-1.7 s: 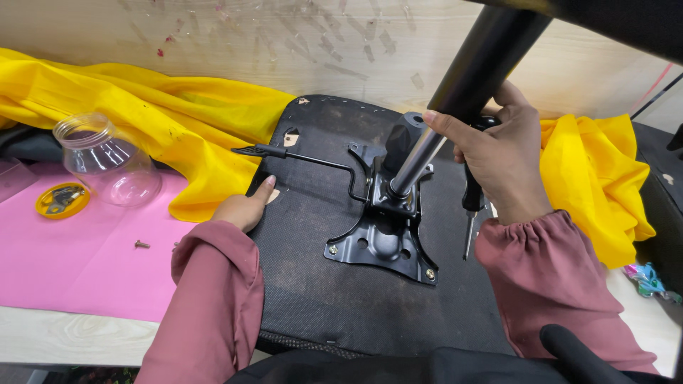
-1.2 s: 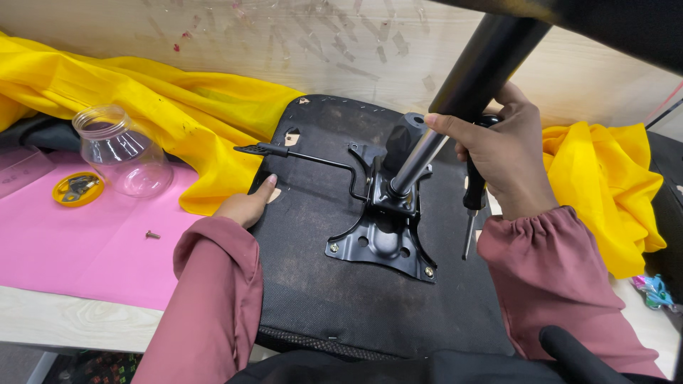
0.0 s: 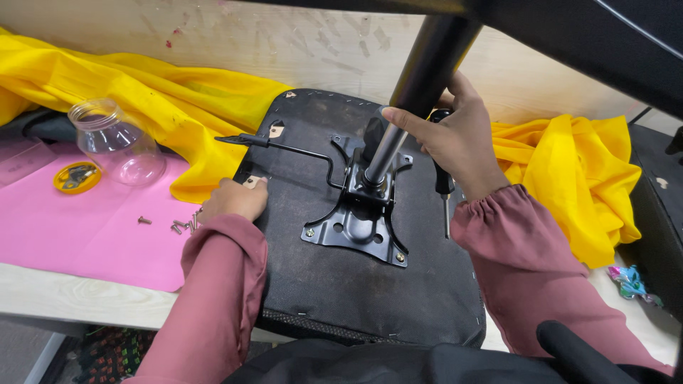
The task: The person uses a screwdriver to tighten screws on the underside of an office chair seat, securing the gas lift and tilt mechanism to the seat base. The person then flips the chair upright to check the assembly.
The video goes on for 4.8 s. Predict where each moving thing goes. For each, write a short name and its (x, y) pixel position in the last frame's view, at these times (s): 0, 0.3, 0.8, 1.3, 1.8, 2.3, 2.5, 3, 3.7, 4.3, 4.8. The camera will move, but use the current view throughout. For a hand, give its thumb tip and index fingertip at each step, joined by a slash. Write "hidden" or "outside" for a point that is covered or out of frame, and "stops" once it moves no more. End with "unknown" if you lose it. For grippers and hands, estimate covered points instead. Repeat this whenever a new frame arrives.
black-handled screwdriver: (444, 178) (440, 174) (450, 183) (458, 208) (460, 210) (465, 218) (460, 223) (457, 227) (457, 231) (462, 236) (471, 238)
left hand: (265, 183)/(229, 191) (293, 202)/(248, 178) (384, 234)/(335, 182) (384, 235)/(333, 188) (414, 282)/(413, 250) (415, 274)/(409, 260) (414, 274)/(408, 260) (414, 276)/(408, 261) stops
right hand: (388, 113)/(418, 81) (392, 113)/(424, 86) (449, 142)/(464, 117) (473, 176)/(485, 152) (476, 185)/(491, 157) (480, 194)/(496, 170) (474, 200)/(487, 172) (469, 209)/(476, 179) (456, 210)/(457, 164) (469, 220)/(464, 179) (486, 212)/(484, 172)

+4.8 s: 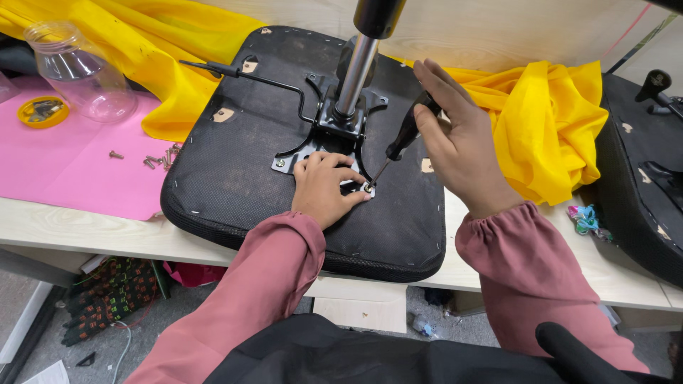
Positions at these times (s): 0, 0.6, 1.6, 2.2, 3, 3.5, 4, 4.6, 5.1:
right hand: (416, 110)/(415, 69) (406, 120)/(393, 85) (411, 121)/(406, 84) (411, 116)/(410, 81) (399, 128)/(411, 85) (413, 130)/(414, 91) (413, 123)/(407, 85) (421, 120)/(425, 69) (425, 121)/(425, 77)

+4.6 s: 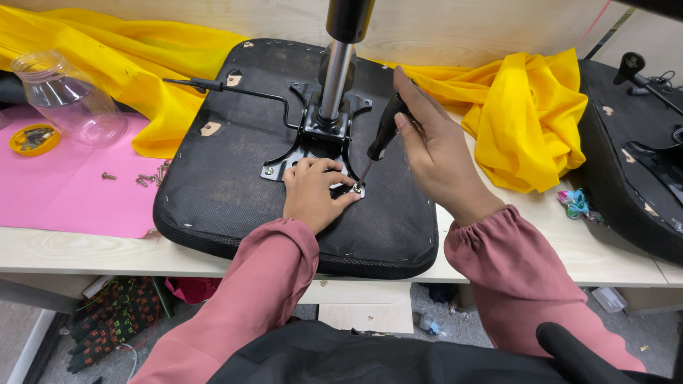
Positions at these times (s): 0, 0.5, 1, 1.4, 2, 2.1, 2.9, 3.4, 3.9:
right hand: (396, 120)/(394, 71) (399, 121)/(395, 79) (383, 123)/(379, 83) (386, 121)/(391, 89) (390, 128)/(384, 96) (381, 134)/(372, 101) (399, 120)/(409, 88) (395, 122)/(392, 88) (380, 134)/(397, 105)

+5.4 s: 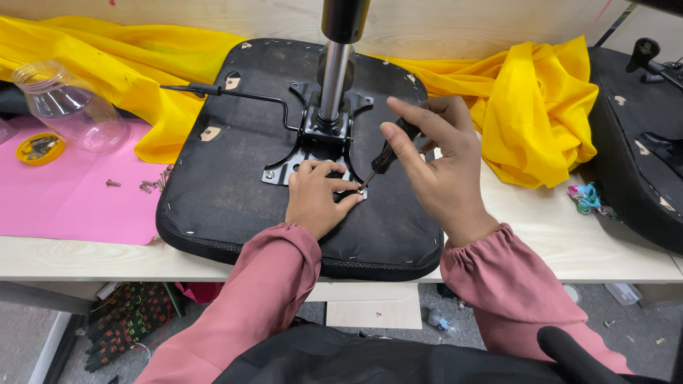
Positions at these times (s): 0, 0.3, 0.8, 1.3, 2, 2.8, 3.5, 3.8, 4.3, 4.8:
right hand: (388, 131)/(393, 101) (385, 127)/(383, 96) (388, 128)/(387, 94) (392, 125)/(388, 92) (391, 126)/(396, 94) (386, 128)/(388, 96) (388, 131)/(393, 95) (397, 129)/(393, 91) (405, 125)/(401, 91) (395, 131)/(388, 91)

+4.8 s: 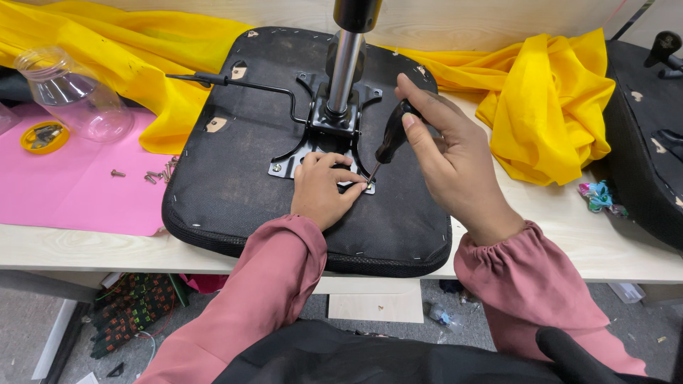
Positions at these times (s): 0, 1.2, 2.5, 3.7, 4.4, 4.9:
right hand: (406, 124)/(399, 81) (394, 131)/(420, 91) (382, 125)/(391, 89) (391, 123)/(390, 90) (404, 115)/(403, 86) (381, 140)/(376, 101)

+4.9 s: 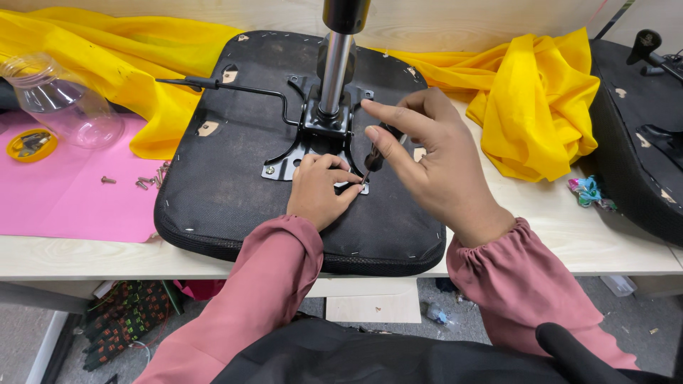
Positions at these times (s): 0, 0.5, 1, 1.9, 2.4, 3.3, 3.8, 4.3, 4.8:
black-handled screwdriver: (380, 150) (395, 147) (390, 145) (394, 143) (385, 145) (380, 145) (374, 145) (381, 146) (384, 140)
left hand: (359, 189)/(359, 183) (363, 190)/(359, 182) (363, 190)/(359, 182) (358, 187)/(357, 181) (351, 187)/(357, 183) (359, 193)/(356, 186) (367, 201)/(358, 186) stops
right hand: (374, 139)/(369, 101) (393, 129)/(395, 90) (390, 134)/(388, 95) (392, 124)/(399, 85) (380, 132)/(389, 86) (376, 131)/(381, 85) (376, 129)/(374, 85) (386, 127)/(385, 87) (390, 122)/(392, 75)

